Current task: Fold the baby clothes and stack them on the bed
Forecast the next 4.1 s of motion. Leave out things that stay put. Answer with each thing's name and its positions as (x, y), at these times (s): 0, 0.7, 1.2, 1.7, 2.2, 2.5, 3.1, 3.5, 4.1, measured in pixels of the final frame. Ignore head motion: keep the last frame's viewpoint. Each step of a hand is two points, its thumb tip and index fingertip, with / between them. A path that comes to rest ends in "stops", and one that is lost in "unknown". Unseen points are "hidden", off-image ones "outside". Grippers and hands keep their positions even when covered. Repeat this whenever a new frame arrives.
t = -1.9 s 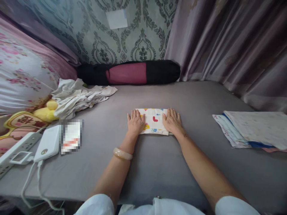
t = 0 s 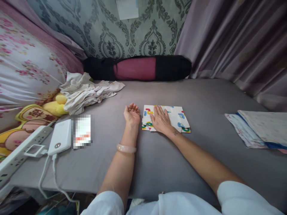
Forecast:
left hand: (127, 106)/(132, 104) (127, 106)/(132, 104) (140, 104)/(143, 105) (150, 110)/(150, 108) (153, 114)/(154, 110) stops
right hand: (151, 114)/(154, 107) (142, 115)/(145, 107) (148, 112)/(150, 105) unknown

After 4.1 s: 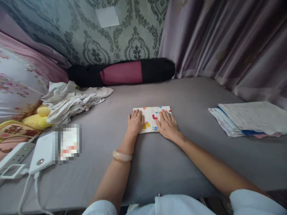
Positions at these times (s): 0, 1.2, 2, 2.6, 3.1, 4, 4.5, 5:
folded white garment with colorful print: (153, 119) (153, 120) (160, 118) (214, 111) (265, 107) (262, 115) (254, 117) (254, 117)
left hand: (143, 117)/(142, 112) (136, 116)/(134, 119) (145, 109)/(141, 111) (196, 104)/(188, 106) (239, 106)/(234, 108) (242, 116)/(241, 118) (203, 118)/(195, 119) (180, 126)/(170, 125)
right hand: (157, 120)/(160, 112) (168, 115)/(171, 120) (175, 113)/(174, 113) (231, 105)/(229, 106) outside/(286, 100) (283, 115)/(276, 112) (273, 115)/outside (277, 113)/(277, 113)

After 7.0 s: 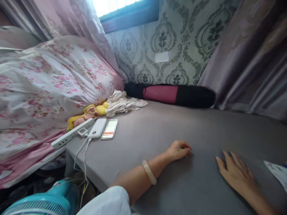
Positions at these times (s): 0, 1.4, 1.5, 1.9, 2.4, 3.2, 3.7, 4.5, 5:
white patterned long-sleeve baby shirt: hidden (116, 107) (117, 107) (118, 106) (127, 105) (150, 104) (160, 131) (173, 134) (179, 136)
left hand: (189, 151)/(193, 150) (112, 108)/(110, 105) stops
right hand: (219, 158)/(224, 153) (193, 150)/(196, 144) (193, 150)/(196, 143) (194, 151)/(196, 143) (194, 150)/(196, 144) (194, 149)/(196, 143) (192, 142)/(190, 141) (195, 117)/(195, 119) (199, 122)/(196, 122)

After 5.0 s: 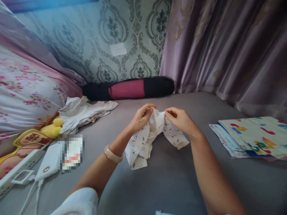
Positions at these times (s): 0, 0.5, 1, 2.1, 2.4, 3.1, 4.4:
white patterned long-sleeve baby shirt: (152, 131) (152, 130) (152, 130) (152, 139) (157, 149) (153, 150) (150, 108)
left hand: (154, 112)/(157, 108) (158, 113)/(158, 112) (155, 111)/(154, 109) (132, 132)/(132, 130) (128, 136)/(131, 132) (117, 107)/(119, 108) (125, 88)/(126, 90)
right hand: (165, 113)/(163, 113) (167, 115)/(167, 116) (163, 112)/(161, 114) (167, 119)/(168, 119) (177, 130)/(178, 127) (194, 108)/(191, 107) (178, 82)/(174, 86)

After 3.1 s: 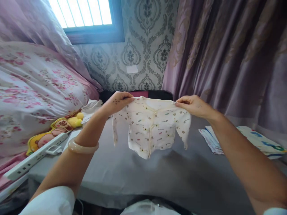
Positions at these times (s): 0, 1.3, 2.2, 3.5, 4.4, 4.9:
white patterned long-sleeve baby shirt: (152, 127) (152, 108) (153, 139) (153, 135) stops
left hand: (135, 99)/(135, 101) (138, 93)/(138, 95) (138, 118)/(139, 119) (142, 118)/(143, 116) (133, 119)/(130, 121) (122, 121)/(119, 123)
right hand: (175, 103)/(175, 105) (170, 92)/(168, 95) (163, 118)/(162, 119) (160, 117)/(159, 118) (172, 123)/(173, 127) (181, 124)/(182, 125)

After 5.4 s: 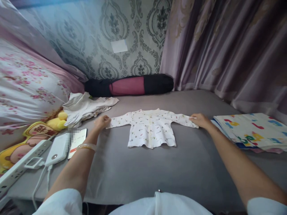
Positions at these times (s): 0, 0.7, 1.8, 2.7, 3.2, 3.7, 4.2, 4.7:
left hand: (110, 120)/(109, 120) (132, 136)/(128, 139) (153, 136)/(151, 128) (165, 143)/(155, 127) (157, 135)/(153, 127) (156, 133)/(148, 124) (156, 132)/(143, 123) (156, 133)/(144, 122)

